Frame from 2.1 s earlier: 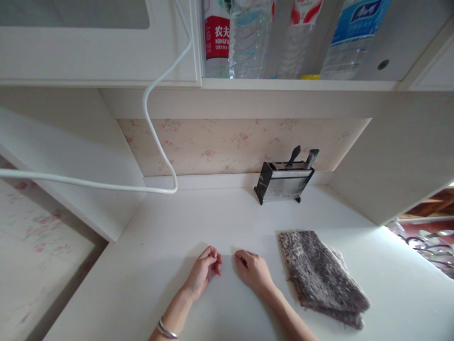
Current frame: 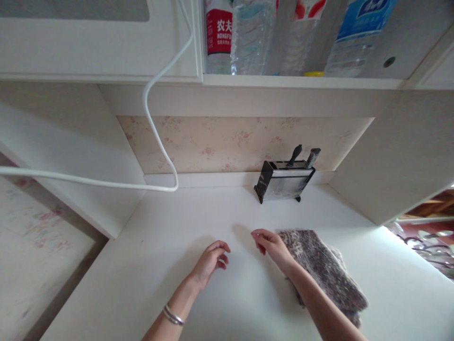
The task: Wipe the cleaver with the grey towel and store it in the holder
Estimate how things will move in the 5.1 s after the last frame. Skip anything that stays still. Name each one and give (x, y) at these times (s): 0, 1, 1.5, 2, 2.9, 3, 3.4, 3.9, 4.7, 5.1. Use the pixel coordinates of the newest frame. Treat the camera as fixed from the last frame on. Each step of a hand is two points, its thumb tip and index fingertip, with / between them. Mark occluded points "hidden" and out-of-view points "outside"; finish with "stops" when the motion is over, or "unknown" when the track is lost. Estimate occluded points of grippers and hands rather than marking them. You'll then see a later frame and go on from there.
black and steel knife holder: (284, 182) (286, 181) (280, 187) (249, 197) (232, 208) stops
black-handled sharpening steel: (294, 158) (294, 158) (287, 164) (252, 171) (233, 181) (233, 179) (231, 164) (220, 135) (107, 296) (96, 298)
steel cleaver with dark handle: (312, 160) (312, 160) (309, 169) (276, 173) (254, 183) stops
left hand: (226, 252)/(228, 251) (279, 192)/(267, 172) (264, 198)/(257, 176) unknown

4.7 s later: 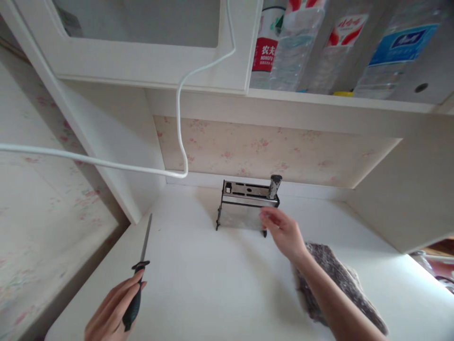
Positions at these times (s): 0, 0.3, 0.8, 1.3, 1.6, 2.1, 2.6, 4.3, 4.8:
black and steel knife holder: (246, 207) (246, 207) (246, 207) (246, 207) (246, 207) (246, 207) (246, 207) (213, 191) (201, 187)
black-handled sharpening steel: (140, 267) (127, 269) (121, 272) (119, 267) (124, 264) (129, 264) (125, 264) hidden (127, 266)
steel cleaver with dark handle: (274, 189) (274, 189) (273, 186) (275, 157) (220, 180) (145, 252) (149, 256) (163, 253) (163, 253)
left hand: (138, 296)/(144, 284) (117, 299)/(128, 283) (109, 303)/(120, 286) (118, 292)/(114, 280) (124, 290)/(120, 277) (128, 292)/(129, 273) (114, 291)/(120, 279) (203, 191)/(198, 184) unknown

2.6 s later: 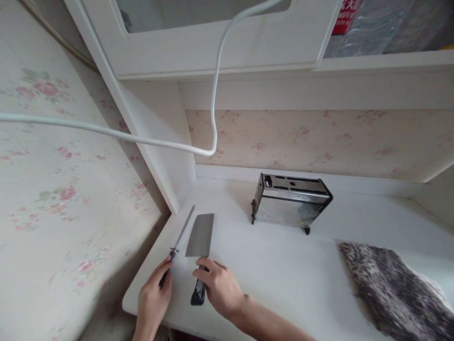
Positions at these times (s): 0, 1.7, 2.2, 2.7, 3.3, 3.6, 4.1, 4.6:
black and steel knife holder: (289, 202) (249, 184) (235, 180) (223, 176) stops
steel cleaver with dark handle: (200, 246) (212, 244) stops
fluffy grey towel: (394, 290) (394, 290) (394, 290) (395, 294) (259, 278) (243, 267) (241, 265) (239, 259)
left hand: (169, 273)/(173, 263) (239, 184)/(233, 177) unknown
right hand: (207, 279)/(192, 277) (283, 294)/(275, 296) (283, 292)/(275, 295) (369, 277)/(372, 267) (259, 269)/(255, 255) (241, 262)/(240, 247) (266, 255)/(259, 246) (298, 266)/(293, 275)

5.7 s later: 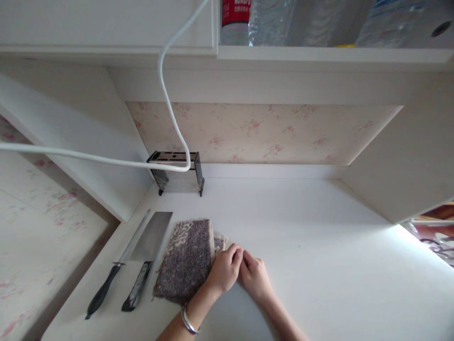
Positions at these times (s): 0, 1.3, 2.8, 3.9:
left hand: (241, 250)/(245, 257) (241, 250)/(245, 257) (241, 250)/(245, 257) (171, 300)/(171, 293)
right hand: (239, 257)/(237, 265) (239, 256)/(237, 264) (239, 256)/(237, 265) (194, 177)/(204, 158)

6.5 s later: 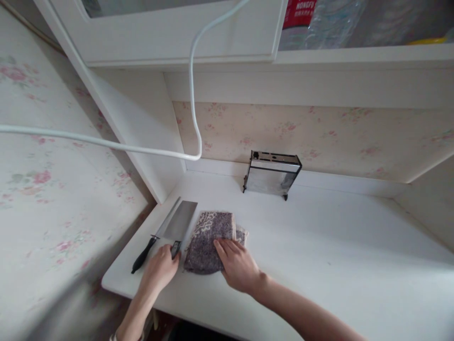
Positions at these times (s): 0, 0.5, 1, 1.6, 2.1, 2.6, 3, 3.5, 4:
steel cleaver with dark handle: (179, 227) (224, 225) (265, 235) (254, 246) (247, 256) (249, 244) (251, 234) (256, 258) (263, 268)
fluffy grey towel: (212, 242) (266, 242) (289, 268) (279, 259) (295, 237) (291, 240) (265, 257) (285, 245) (334, 235)
left hand: (178, 251)/(174, 251) (226, 267)/(224, 263) (259, 294)/(264, 274) (234, 298)/(245, 280) (217, 289)/(229, 277) unknown
right hand: (221, 271)/(214, 243) (275, 244)/(270, 239) (292, 272)/(282, 260) (274, 249)/(268, 232) (290, 223)/(285, 215) (306, 247)/(296, 242) (258, 255)/(254, 239) (281, 235)/(274, 226) (338, 225)/(327, 215)

